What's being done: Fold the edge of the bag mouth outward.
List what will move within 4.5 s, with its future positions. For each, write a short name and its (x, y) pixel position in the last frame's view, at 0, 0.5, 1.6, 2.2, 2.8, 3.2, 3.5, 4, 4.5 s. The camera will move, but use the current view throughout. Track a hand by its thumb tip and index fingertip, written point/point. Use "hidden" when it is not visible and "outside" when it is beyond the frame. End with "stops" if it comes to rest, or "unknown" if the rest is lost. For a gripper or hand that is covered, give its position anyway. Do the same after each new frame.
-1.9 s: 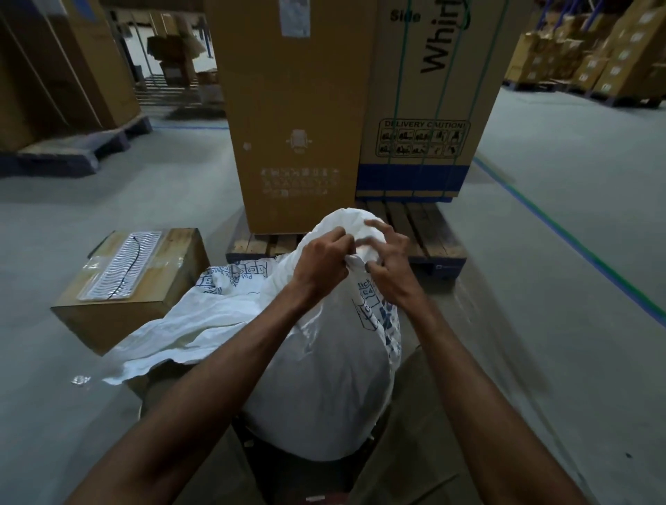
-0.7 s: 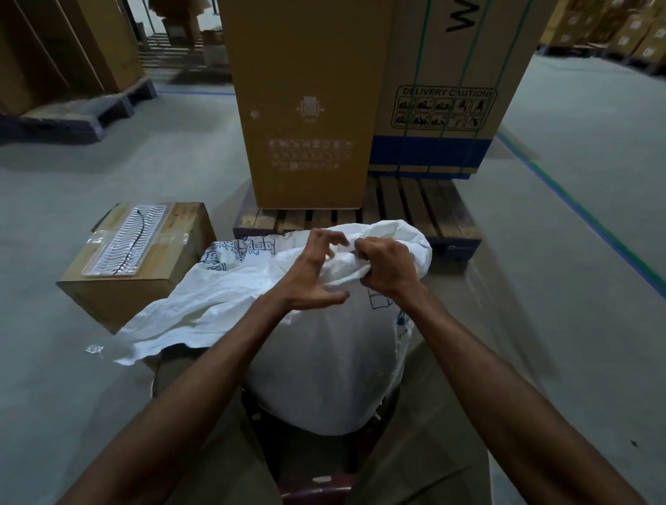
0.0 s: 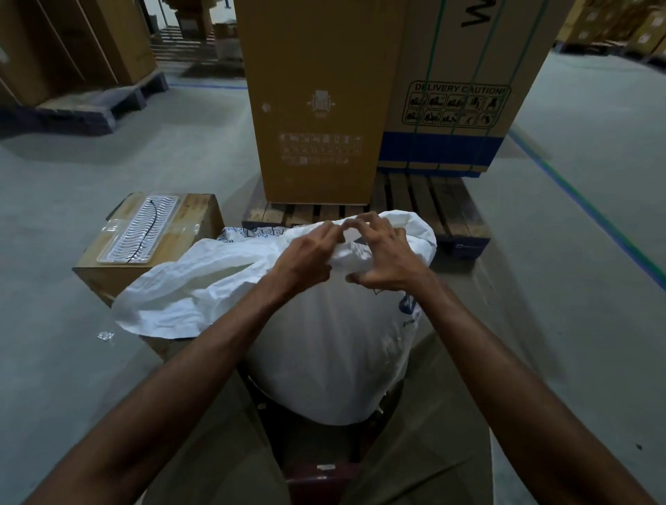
white woven sack: (314, 304) (313, 305) (306, 313) (303, 312) (308, 306) stops
left hand: (328, 261)/(337, 238) (304, 279)/(308, 261) (289, 309)/(302, 293) (264, 316)/(277, 311) (239, 310)/(242, 307) (208, 274)/(232, 263) (210, 274)/(228, 273) (222, 281)/(236, 283) (235, 268)/(244, 275)
right hand: (349, 277)/(346, 234) (355, 279)/(351, 273) (309, 313)/(317, 296) (283, 329)/(291, 304) (300, 334)/(295, 321) (258, 314)/(278, 288) (276, 306)/(274, 298) (248, 328)/(254, 316) (252, 315)/(261, 315)

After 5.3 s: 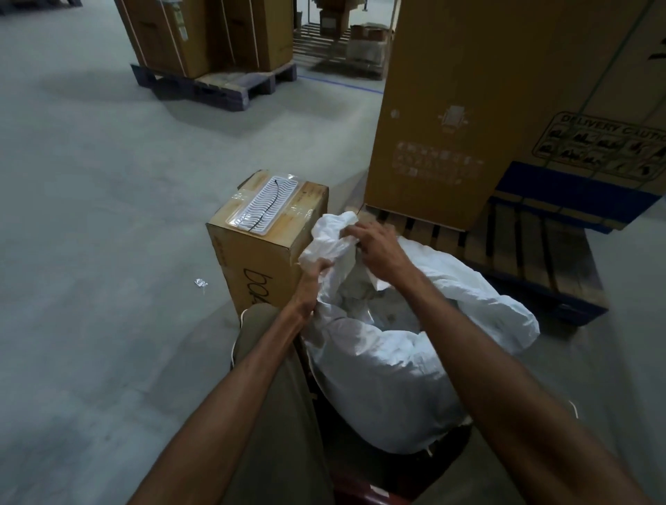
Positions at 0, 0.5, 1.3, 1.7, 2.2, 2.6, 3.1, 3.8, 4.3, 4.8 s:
white woven sack: (401, 333) (396, 336) (403, 335) (406, 324) (408, 319) (407, 320) (399, 322) (395, 315) (395, 322) (400, 321)
left hand: (335, 255)/(338, 267) (331, 268)/(335, 275) (338, 276)/(339, 264) (343, 249)/(345, 262) (323, 254)/(321, 258) (343, 241)/(341, 249) (322, 259)/(334, 252) (326, 240)/(331, 244) (346, 243)/(339, 246) (370, 253)/(368, 251)
right hand: (360, 248)/(341, 235) (408, 229)/(399, 219) (357, 280)/(344, 254) (340, 361)/(348, 333) (369, 365)/(358, 353) (345, 330)/(363, 337) (368, 250)/(361, 215) (410, 223)/(407, 232) (385, 234)/(392, 250) (381, 227)/(382, 234)

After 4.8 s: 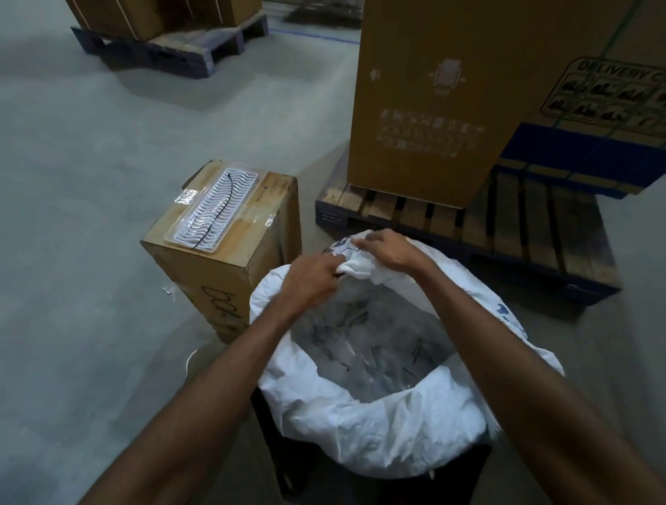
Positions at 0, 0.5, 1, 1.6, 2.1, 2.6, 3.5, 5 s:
white woven sack: (385, 354) (386, 350) (388, 356) (390, 357) (389, 353) (386, 342) (387, 340) (390, 330)
left hand: (344, 269)/(342, 265) (351, 266)/(345, 228) (376, 272)/(369, 266) (408, 283)/(403, 258) (416, 295)/(425, 269) (418, 298)/(442, 273) (454, 294)/(436, 295) (512, 316)/(501, 313)
right hand: (355, 236)/(360, 241) (379, 239)/(381, 259) (400, 292)/(412, 259) (414, 297)/(426, 273) (418, 294)/(429, 278) (438, 306)/(452, 296) (461, 329)/(484, 319) (482, 349)/(480, 337)

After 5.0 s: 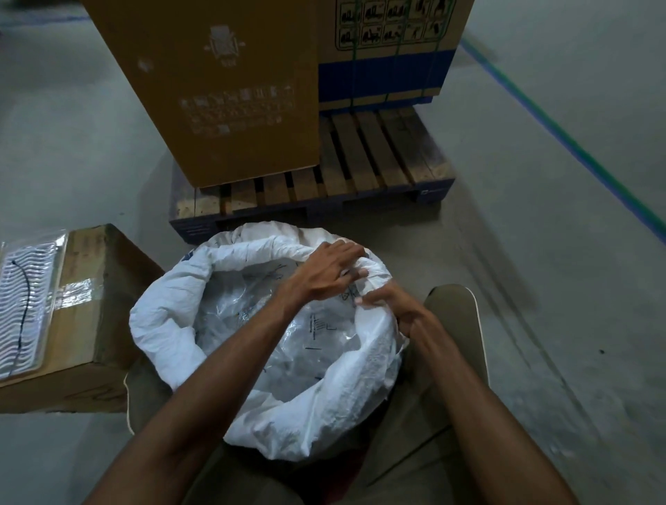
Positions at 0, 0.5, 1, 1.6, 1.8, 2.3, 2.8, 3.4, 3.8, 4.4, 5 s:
white woven sack: (276, 335) (272, 332) (273, 334) (280, 335) (280, 344) (288, 376) (287, 375) (292, 375) (289, 377) (290, 368) (288, 366)
left hand: (365, 267)/(359, 267) (384, 277)/(382, 267) (388, 272)/(381, 256) (348, 368)/(345, 359) (357, 377)/(357, 374) (347, 431)/(338, 394) (348, 439)/(351, 419) (322, 435)/(325, 415) (312, 431)/(324, 411) (242, 419)/(250, 402) (221, 409)/(232, 410)
right hand: (353, 309)/(354, 293) (361, 322)/(358, 304) (385, 305)/(376, 312) (394, 310)/(373, 321) (383, 333)/(371, 348) (390, 358)/(360, 354) (374, 376)/(356, 386) (375, 380)/(353, 385) (343, 434)/(337, 406) (347, 421)/(333, 406) (312, 438)/(294, 436)

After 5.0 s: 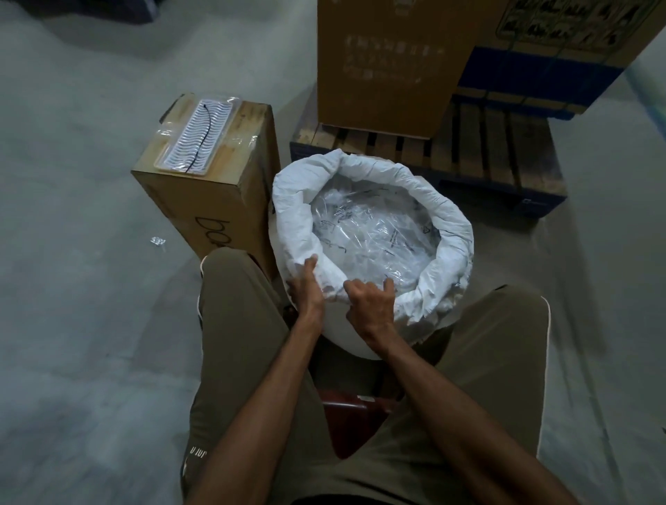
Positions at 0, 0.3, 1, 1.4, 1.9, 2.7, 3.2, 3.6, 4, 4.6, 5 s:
white woven sack: (370, 250) (372, 249) (370, 244) (370, 243) (374, 234) (380, 243) stops
left hand: (313, 253)/(310, 272) (289, 256)/(305, 255) (287, 242)/(294, 257) (291, 238)/(300, 249) (286, 218)/(291, 226) (300, 190)/(297, 189) (315, 179)/(298, 173) (324, 171)/(319, 186) (352, 168)/(350, 171) (378, 175)/(371, 169) (378, 166)/(371, 174)
right hand: (367, 313)/(355, 304) (336, 314)/(350, 297) (321, 301)/(322, 289) (315, 285)/(323, 283) (306, 266)/(323, 270) (304, 178)/(310, 185) (320, 167)/(323, 176) (353, 175)/(360, 169) (355, 157)/(360, 179) (375, 158)/(379, 179) (397, 181)/(415, 192)

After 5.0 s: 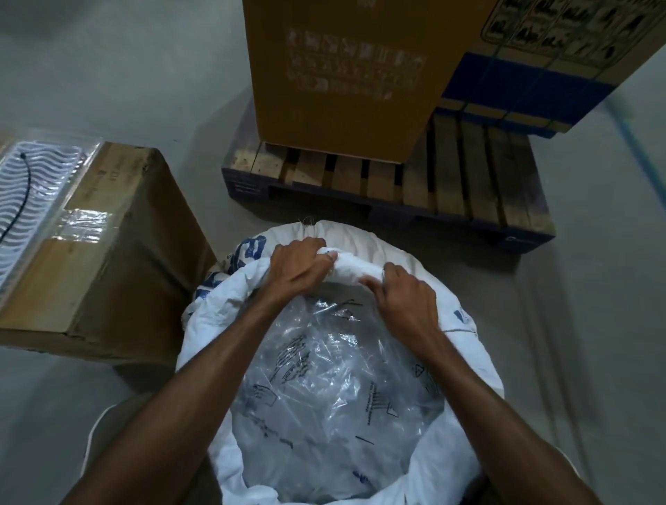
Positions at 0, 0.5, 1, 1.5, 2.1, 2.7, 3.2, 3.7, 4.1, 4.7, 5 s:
white woven sack: (335, 375) (333, 370) (333, 369) (328, 368) (324, 367) (319, 369) (319, 375) (335, 400) (337, 426) (328, 442) (328, 432)
left hand: (334, 249)/(323, 254) (370, 258)/(357, 256) (406, 269)/(392, 263) (422, 257)/(402, 249) (449, 281)/(424, 277) (456, 323)/(427, 305) (460, 350)/(433, 333) (439, 496)/(427, 433) outside outside/(272, 502) (298, 490)/(300, 481)
right hand: (363, 278)/(388, 283) (381, 255)/(388, 267) (410, 265)/(396, 275) (450, 288)/(437, 304) (453, 321)/(447, 332) (466, 347)/(457, 360) (488, 364)/(451, 385) (465, 422)/(440, 407) (448, 465)/(447, 468) (421, 504)/(422, 460) (420, 488)/(434, 465)

